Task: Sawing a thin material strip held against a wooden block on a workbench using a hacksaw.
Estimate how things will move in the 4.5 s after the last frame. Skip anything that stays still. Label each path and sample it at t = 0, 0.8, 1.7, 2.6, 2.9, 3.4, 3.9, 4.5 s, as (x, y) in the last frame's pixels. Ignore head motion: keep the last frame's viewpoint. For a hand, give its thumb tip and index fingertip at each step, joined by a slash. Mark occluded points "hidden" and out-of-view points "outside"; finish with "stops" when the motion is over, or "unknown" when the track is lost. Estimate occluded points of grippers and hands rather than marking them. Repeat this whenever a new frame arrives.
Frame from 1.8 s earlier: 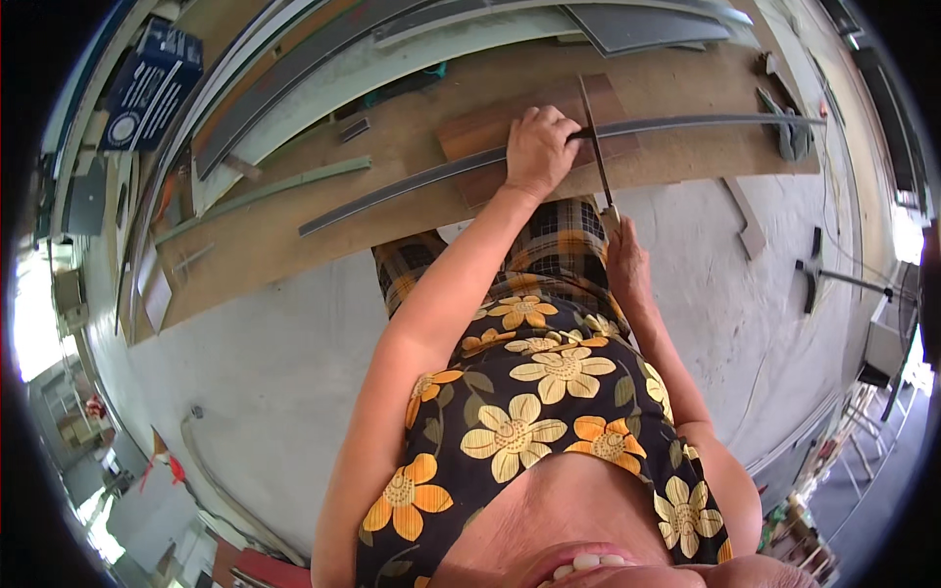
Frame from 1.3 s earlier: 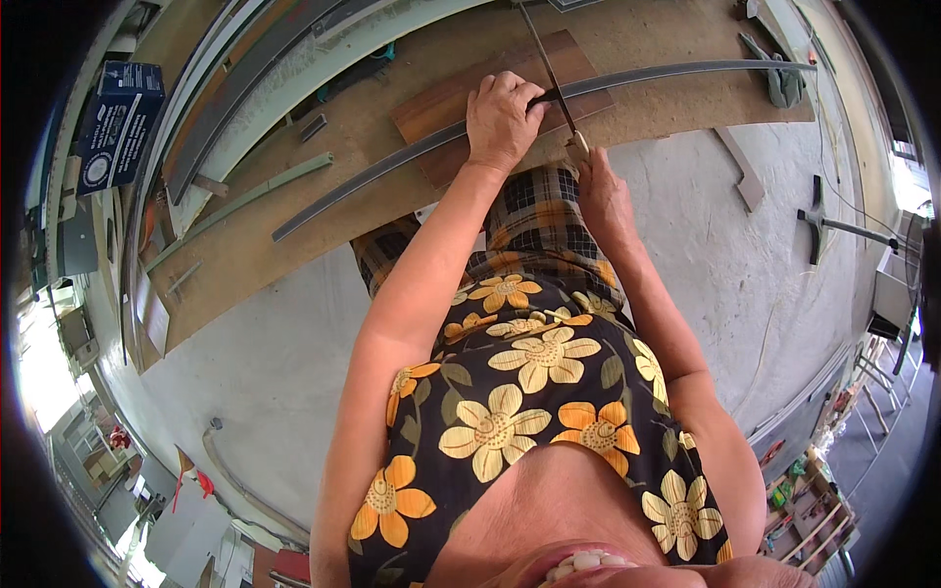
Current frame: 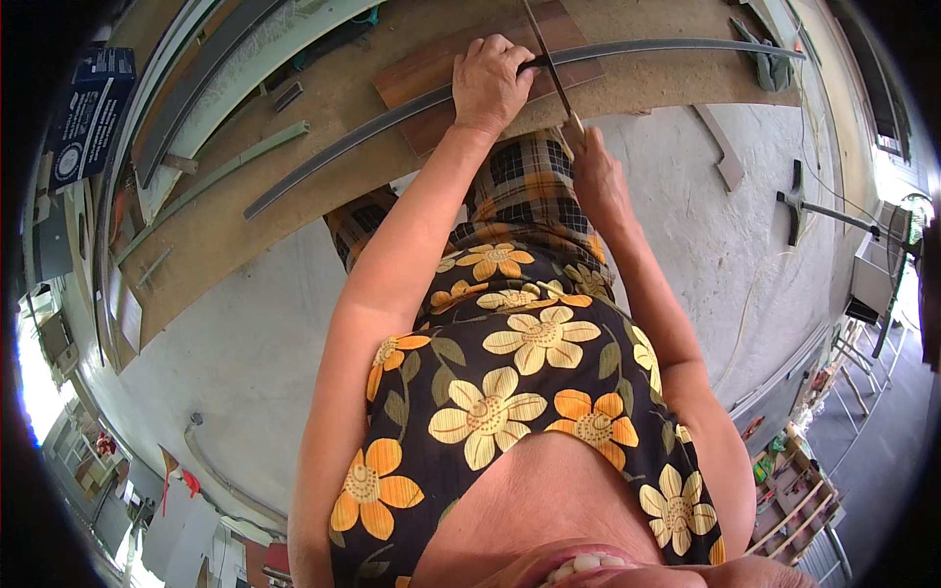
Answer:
hacksaw with pale handle: (554, 73) (548, 73) (548, 78) (541, 55) (551, 78) (546, 71) (556, 105) (537, 58)
right hand: (577, 151)/(585, 148) (575, 158)/(581, 149) (573, 163)/(581, 157) (565, 129)/(573, 123) (577, 160)/(584, 153) (573, 154)/(580, 147) (581, 192)/(587, 185) (561, 144)/(570, 140)

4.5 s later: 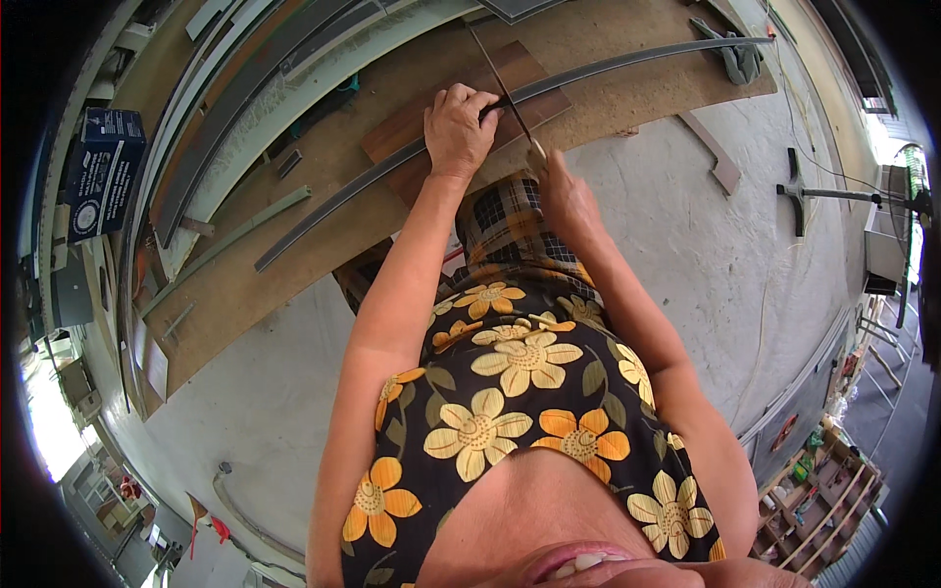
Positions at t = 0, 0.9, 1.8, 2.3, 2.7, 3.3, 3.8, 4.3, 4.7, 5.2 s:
right hand: (543, 176)/(550, 170) (548, 182)/(556, 177) (549, 174)/(556, 171) (533, 143)/(543, 140) (546, 185)/(557, 183) (530, 155)/(541, 148) (536, 161)/(545, 158) (538, 163)/(544, 158) (531, 157)/(541, 153) (538, 170)/(548, 166)

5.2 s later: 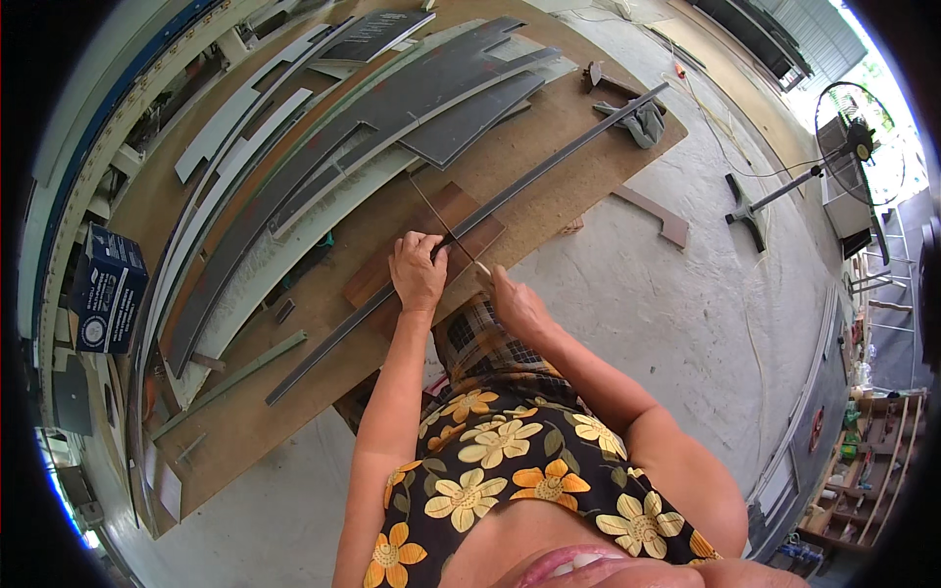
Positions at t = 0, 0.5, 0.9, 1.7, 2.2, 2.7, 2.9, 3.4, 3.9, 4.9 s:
hacksaw with pale handle: (450, 232) (460, 244) (454, 237) (443, 232) (471, 257) (472, 261) (471, 247) (457, 236) (458, 240) (446, 225)
right hand: (492, 290)/(499, 284) (503, 305)/(508, 299) (496, 302)/(503, 294) (483, 289)/(491, 282) (512, 318)/(517, 311) (512, 320)/(519, 313) (515, 312)/(523, 306) (500, 295)/(508, 289) (499, 296)/(506, 292) (488, 281)/(495, 275)

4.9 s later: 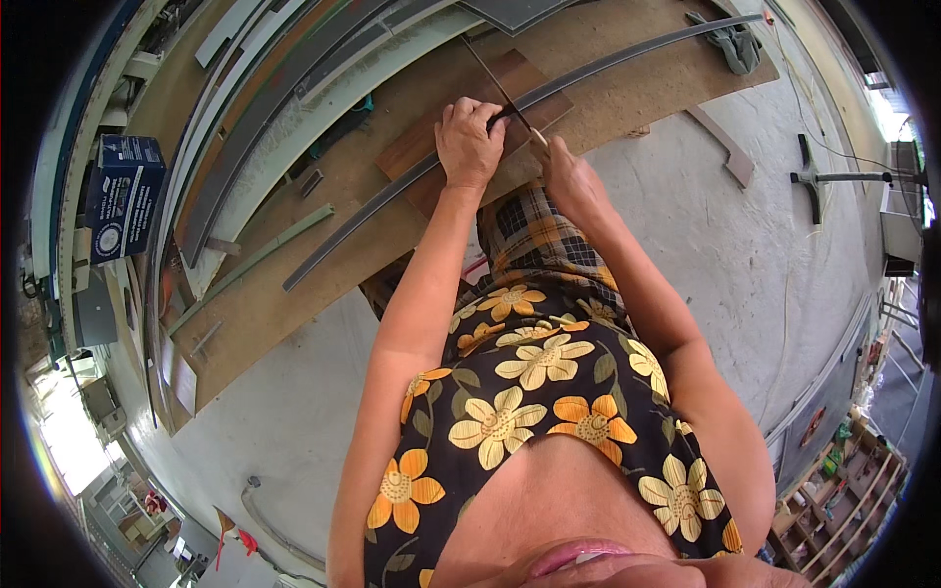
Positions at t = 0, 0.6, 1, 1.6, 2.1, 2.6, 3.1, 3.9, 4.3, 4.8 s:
hacksaw with pale handle: (507, 98) (521, 118) (532, 140) (514, 108) (509, 97) (543, 149) (507, 96) (520, 101) (519, 113) (507, 98)
right hand: (549, 166)/(557, 162) (559, 185)/(567, 180) (568, 211)/(576, 206) (553, 183)/(562, 179) (549, 163)/(559, 160) (580, 221)/(588, 217) (543, 157)/(553, 154) (559, 172)/(569, 170) (558, 180)/(567, 179) (542, 156)/(552, 153)

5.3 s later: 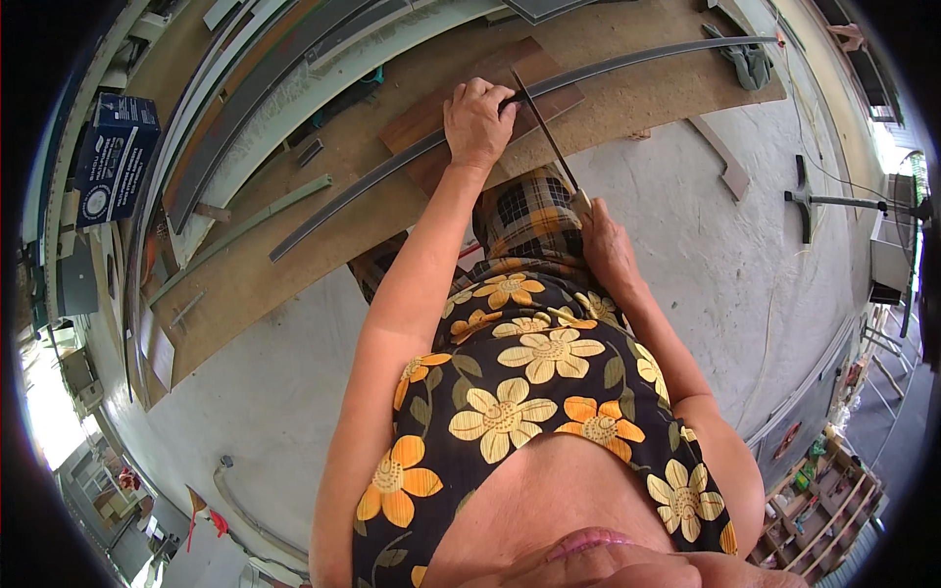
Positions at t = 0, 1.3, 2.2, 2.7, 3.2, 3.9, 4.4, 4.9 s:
hacksaw with pale handle: (551, 143) (521, 83) (537, 92) (530, 97) (531, 105) (569, 87) (578, 90) (612, 83)
long thin dark grey strip: (513, 97) (514, 99) (518, 102) (516, 102) (515, 102) (523, 98) (524, 97) (543, 84)
left hand: (514, 107)/(510, 96) (514, 109)/(511, 97) (520, 111)/(513, 99) (518, 111)/(511, 99) (515, 111)/(511, 99) (497, 122)/(488, 88) (339, 217)/(318, 200) (378, 182)/(360, 181)
right hand: (582, 215)/(589, 211) (549, 151)/(558, 148) (563, 166)/(572, 166) (557, 169)/(565, 170) (558, 179)/(567, 176) (582, 161)/(589, 160) (589, 169)/(596, 171) (611, 168)/(615, 167)

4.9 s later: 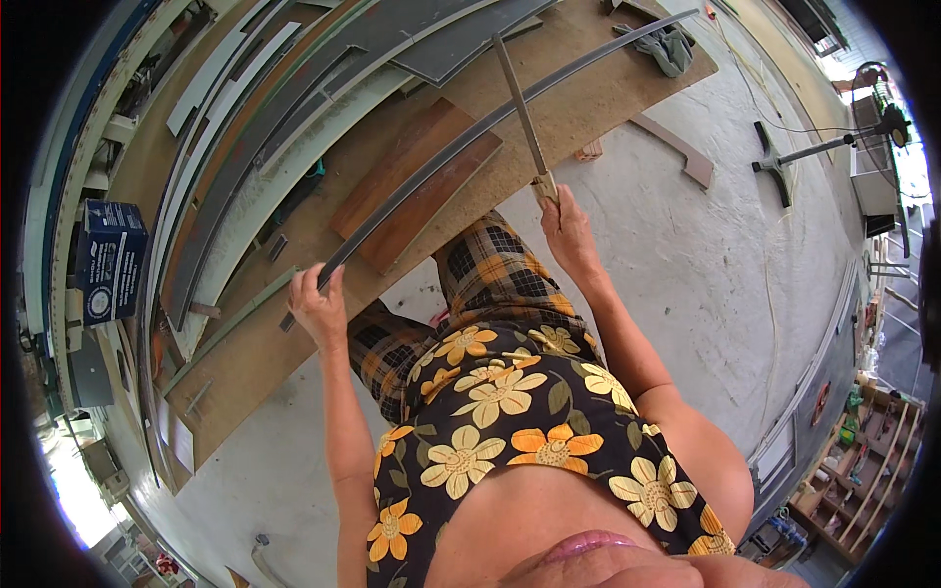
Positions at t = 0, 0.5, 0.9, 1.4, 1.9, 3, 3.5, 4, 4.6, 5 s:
hacksaw with pale handle: (525, 119) (532, 121) (478, 160) (470, 155) (471, 156) (461, 150) (481, 168) (453, 139) (453, 140) (474, 159)
long thin dark grey strip: (463, 140) (489, 106) (484, 123) (482, 133) (486, 130) (484, 134) stops
left hand: (339, 266)/(324, 267) (384, 201)/(371, 193) (372, 227)/(361, 216) (395, 219)/(379, 201) (454, 169)/(440, 150) (456, 165)/(447, 156) stops
right hand: (544, 202)/(549, 199) (553, 203)/(556, 199) (522, 225)/(529, 219) (519, 219)/(525, 213) (517, 221)/(525, 216) (505, 207)/(515, 205) (522, 232)/(531, 229) (497, 196)/(507, 193) (495, 191)/(504, 188) (517, 220)/(526, 217)

